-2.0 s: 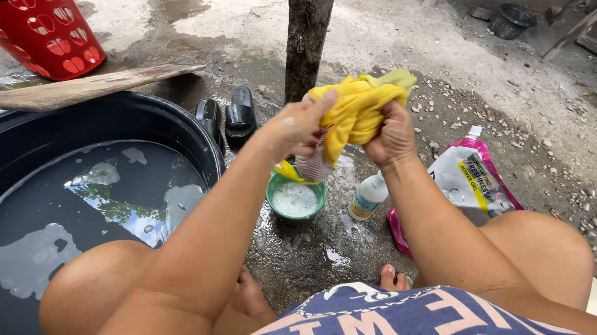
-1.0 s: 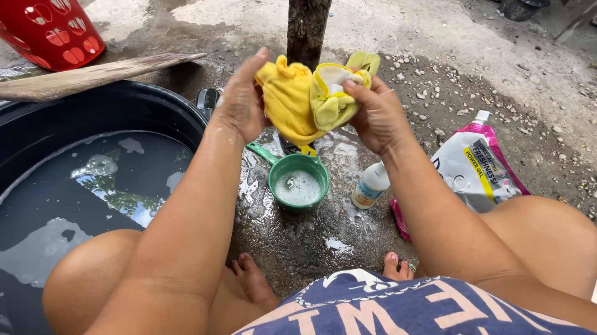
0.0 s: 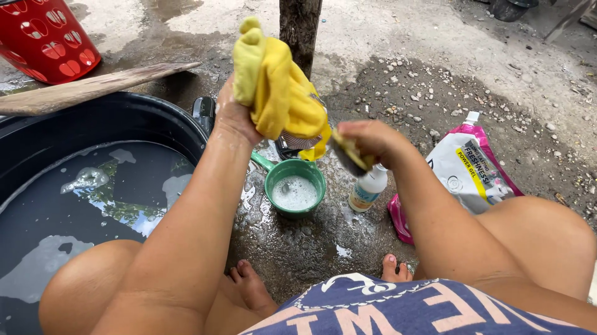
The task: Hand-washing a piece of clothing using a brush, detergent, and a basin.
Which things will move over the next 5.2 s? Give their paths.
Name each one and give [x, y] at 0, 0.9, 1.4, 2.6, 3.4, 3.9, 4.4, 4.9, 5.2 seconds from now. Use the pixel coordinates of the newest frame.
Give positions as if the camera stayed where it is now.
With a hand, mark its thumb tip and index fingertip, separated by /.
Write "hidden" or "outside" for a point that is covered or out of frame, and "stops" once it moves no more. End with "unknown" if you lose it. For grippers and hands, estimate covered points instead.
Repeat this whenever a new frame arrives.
yellow garment: [280, 93] [285, 149] [285, 162] [288, 139] [253, 110] [280, 122] [265, 119] [285, 107] [296, 107]
yellow scrub brush: [349, 154] [345, 261] stops
left hand: [244, 60]/[268, 60] [275, 126]/[291, 132] [279, 134]/[290, 139] [277, 125]/[275, 121] [244, 90]/[266, 80] [297, 71]/[279, 75] [257, 76]/[270, 92] [221, 63]/[226, 74] [232, 70]/[265, 93]
right hand: [341, 132]/[339, 130] [261, 149]/[261, 152] [286, 140]/[287, 147] [286, 180]/[277, 153] [240, 136]/[252, 83] [290, 71]/[266, 79] [258, 98]/[247, 93] [295, 47]/[272, 64] [315, 39]/[276, 57]

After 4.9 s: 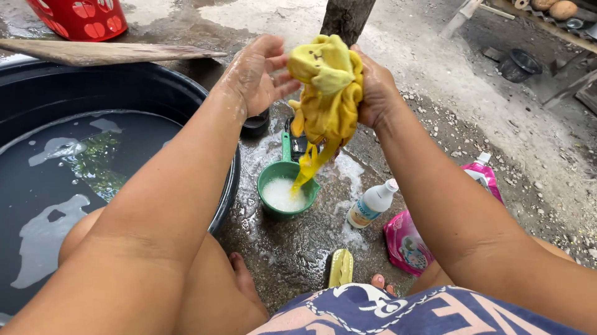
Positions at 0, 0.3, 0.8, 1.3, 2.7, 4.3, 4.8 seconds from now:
yellow garment: [326, 98] [337, 100] [330, 96] [323, 91] hidden [50, 167] [50, 167]
green plastic dipper: [285, 189] [285, 189] [285, 189] [285, 189] [313, 190] [316, 172] [316, 172]
small black sandal: [297, 144] [297, 144] [297, 144] [297, 144] [297, 144] [317, 93] [326, 97]
left hand: [283, 39]/[280, 53] [298, 45]/[311, 81] [328, 72]/[324, 64] [321, 75]/[311, 62] unknown
right hand: [353, 42]/[326, 54] [372, 39]/[332, 47] [400, 39]/[366, 46] [358, 67]/[354, 45] [322, 190]/[320, 185] unknown

